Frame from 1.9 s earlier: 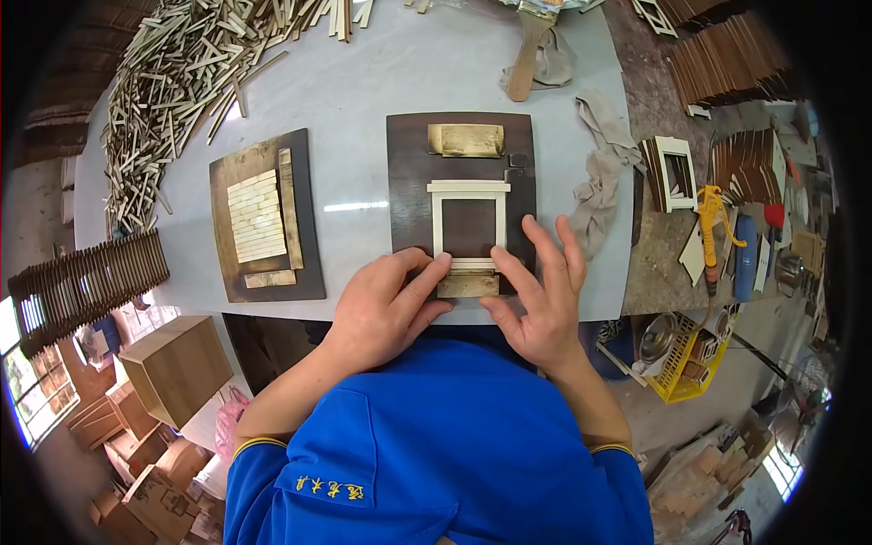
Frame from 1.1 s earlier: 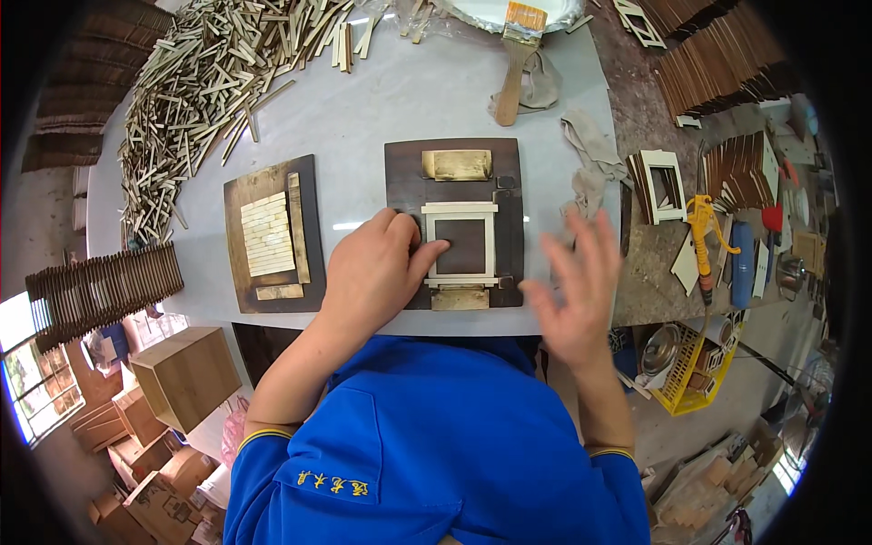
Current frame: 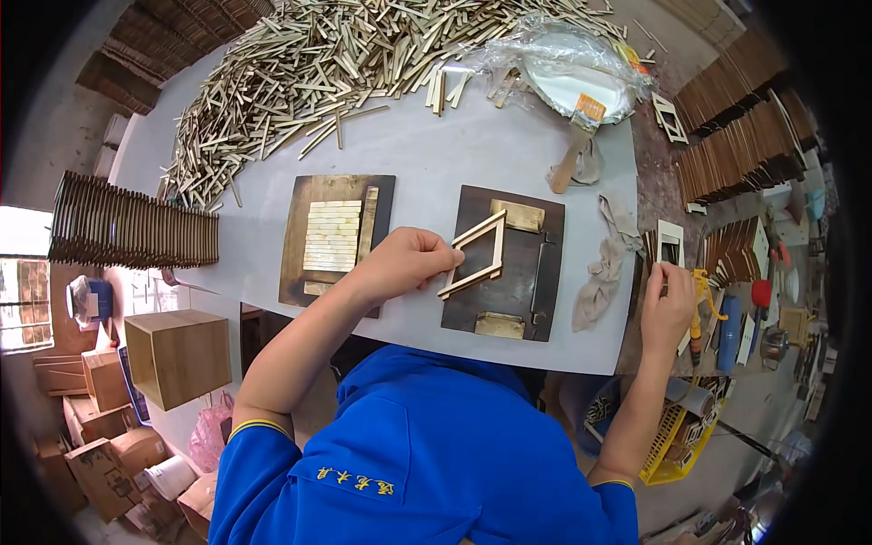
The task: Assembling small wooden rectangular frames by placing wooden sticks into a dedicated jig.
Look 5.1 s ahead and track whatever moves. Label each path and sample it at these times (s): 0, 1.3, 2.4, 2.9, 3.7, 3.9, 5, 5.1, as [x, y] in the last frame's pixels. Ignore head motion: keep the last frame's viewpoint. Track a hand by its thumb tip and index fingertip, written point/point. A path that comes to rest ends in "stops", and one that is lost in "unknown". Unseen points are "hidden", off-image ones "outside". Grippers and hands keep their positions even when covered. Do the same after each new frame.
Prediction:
assembled wooden frame: [473, 253] [494, 261] [475, 246] [477, 242] [476, 244] [477, 244] [463, 240] [461, 240]
flat pale wooden frame cutout: [669, 248] [528, 260] [533, 255] stops
left hand: [458, 257]/[444, 279] [460, 256]/[456, 267] [448, 269]/[449, 217] [435, 265]/[443, 216] [430, 264]/[436, 235] [430, 264]/[436, 235] [442, 266]/[432, 220] [448, 266]/[431, 215]
right hand: [656, 273]/[659, 267] [497, 306]/[508, 265] [470, 295]/[483, 266] [471, 295]/[483, 268] [474, 293]/[481, 267] [475, 294]/[481, 269] [466, 286]/[474, 259] unknown

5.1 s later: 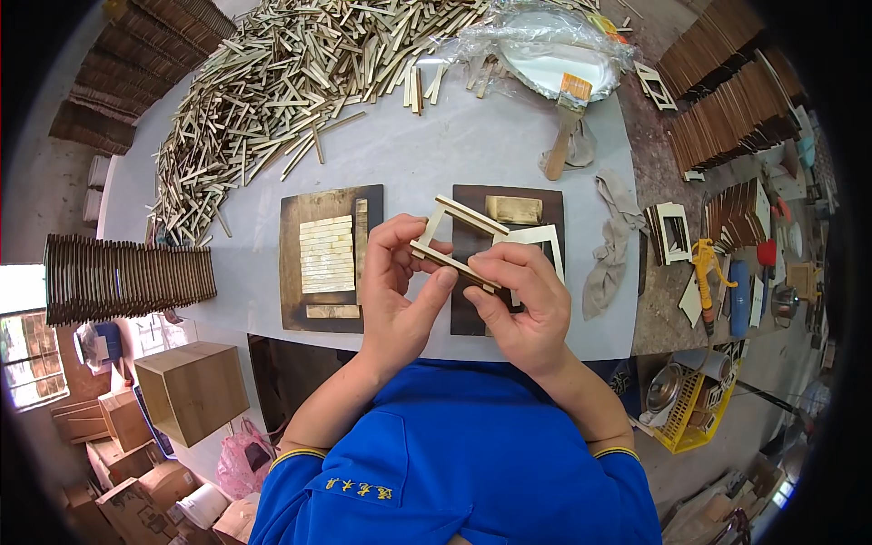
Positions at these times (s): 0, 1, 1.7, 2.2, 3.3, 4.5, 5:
assembled wooden frame: [459, 245] [453, 248] [460, 247] [459, 250] [412, 241] [297, 246] [280, 255]
left hand: [450, 274]/[425, 224] [450, 279]/[419, 223] [412, 270]/[408, 236] [412, 270]/[409, 247] [384, 269]/[376, 227] [274, 294]/[277, 259] [262, 307]/[256, 277]

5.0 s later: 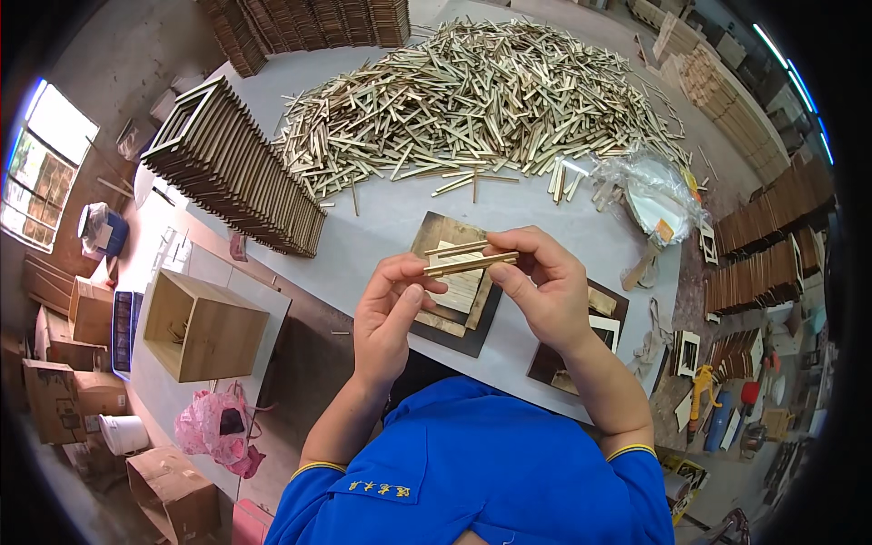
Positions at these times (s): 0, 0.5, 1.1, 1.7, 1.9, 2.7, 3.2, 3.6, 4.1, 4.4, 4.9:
assembled wooden frame: [467, 259] [450, 252] [385, 298] [264, 291] [224, 288] [150, 122] [196, 121] [196, 124] [185, 122] hidden hidden
assembled wooden frame: [185, 117] [185, 117] [185, 117] [185, 117] [184, 122] [263, 75] [382, 120] [391, 157] [379, 260] [356, 333] [330, 367]
left hand: [418, 291]/[425, 264] [401, 290]/[409, 264] [369, 306]/[368, 318] [245, 300]/[241, 316] [208, 296]/[205, 313] [126, 144]/[123, 175] [166, 133]/[149, 163] [167, 140]/[148, 165] [131, 137]/[128, 146] [285, 372]/[263, 348] [315, 384]/[316, 358]
right hand: [491, 274]/[485, 239] [471, 279]/[468, 238] [393, 348]/[377, 342] [291, 90]/[254, 75] [260, 92]/[232, 89] [338, 82]/[308, 80] [436, 145]/[416, 137] [441, 188]/[422, 178] [431, 279]/[410, 272] [400, 340]/[380, 337] [377, 363]/[358, 363]

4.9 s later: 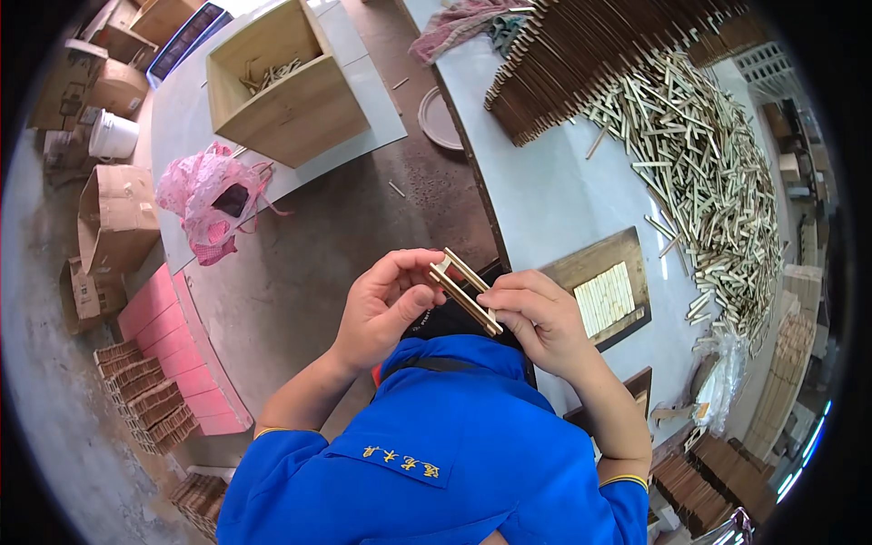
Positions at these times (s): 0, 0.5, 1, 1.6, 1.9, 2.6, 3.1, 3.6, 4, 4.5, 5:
assembled wooden frame: [466, 292] [510, 284] [530, 279] [539, 271] [540, 272] [547, 270] [557, 275] [573, 274] [578, 277] [628, 270] hidden
left hand: [429, 293]/[440, 254] [474, 286]/[479, 252] [499, 294]/[500, 245] [501, 282]/[514, 238] [492, 280]/[510, 238] [505, 284]/[522, 242] [500, 296]/[521, 254] [515, 301]/[527, 256] [519, 292]/[531, 255] [550, 289]/[573, 232] unknown
right hand: [494, 314]/[481, 301] [513, 329]/[518, 299] [521, 326]/[531, 293] [523, 327]/[535, 296] [527, 325]/[540, 295] [529, 325]/[543, 294] [553, 315]/[559, 284] [572, 314]/[577, 276] [572, 315]/[580, 278] [600, 326]/[623, 287] [742, 150]/[779, 104]

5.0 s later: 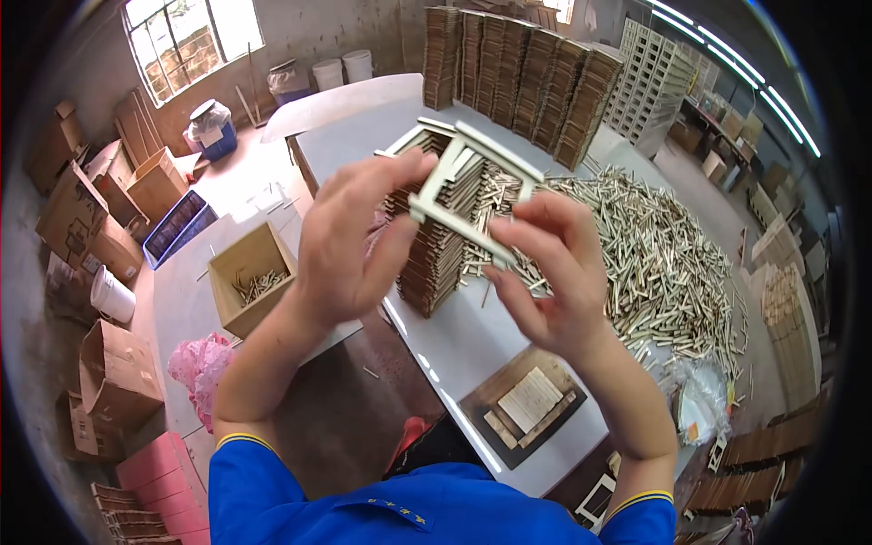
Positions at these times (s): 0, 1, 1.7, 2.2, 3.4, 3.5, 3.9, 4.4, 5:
assembled wooden frame: [474, 192] [437, 145] [436, 148] [436, 148] hidden hidden hidden hidden hidden
pale wooden stick: hidden hidden hidden hidden [558, 377] [574, 415] [596, 486] [599, 485] [607, 480]
left hand: [411, 228]/[421, 162] [393, 170]/[398, 138] [374, 175]/[370, 126] [459, 385]/[472, 377] [528, 374]/[536, 368] [543, 408]/[552, 402] [568, 480]/[583, 475] [568, 482]/[583, 477] [579, 473]/[593, 470]
right hand: [493, 267]/[491, 226] [471, 201]/[472, 155] [477, 216]/[477, 167] [596, 412]/[602, 387] [572, 511]/[594, 500] [570, 511]/[593, 500] [568, 509]/[598, 496] [568, 509]/[606, 494] [572, 508]/[616, 489]

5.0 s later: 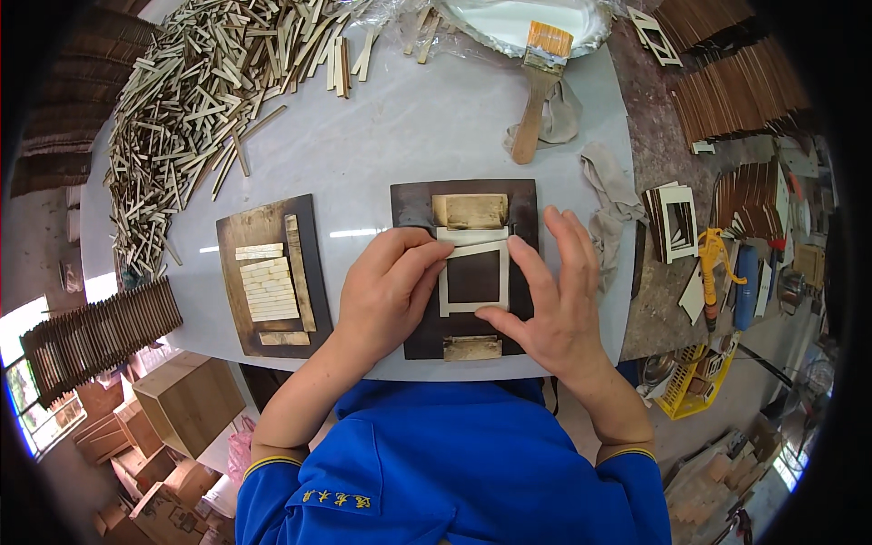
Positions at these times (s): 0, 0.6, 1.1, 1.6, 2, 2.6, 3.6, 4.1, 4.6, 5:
flat pale wooden frame cutout: [474, 274] [474, 274] [474, 274] [474, 274] [473, 270] [476, 294] stops
pale wooden stick: [274, 313] [274, 313] [274, 313] [274, 313] [274, 313] [274, 313] [292, 305] [297, 329] [432, 318] [474, 326]
left hand: [435, 267]/[445, 248] [422, 251]/[433, 233] [413, 280]/[425, 245] [446, 284]/[447, 240] [466, 290]/[453, 232] [444, 356]/[453, 312] [274, 319]/[266, 310] [270, 342]/[274, 322] [407, 348]/[412, 332] [431, 331]/[436, 322]
right hand: [489, 304]/[511, 241] [490, 309]/[482, 238] [488, 309]/[490, 237] [486, 309]/[496, 235] [486, 311]/[494, 232] [491, 343]/[493, 312] [346, 361]/[312, 335] [356, 376]/[324, 349] [465, 348]/[464, 316] [499, 355]/[503, 327]

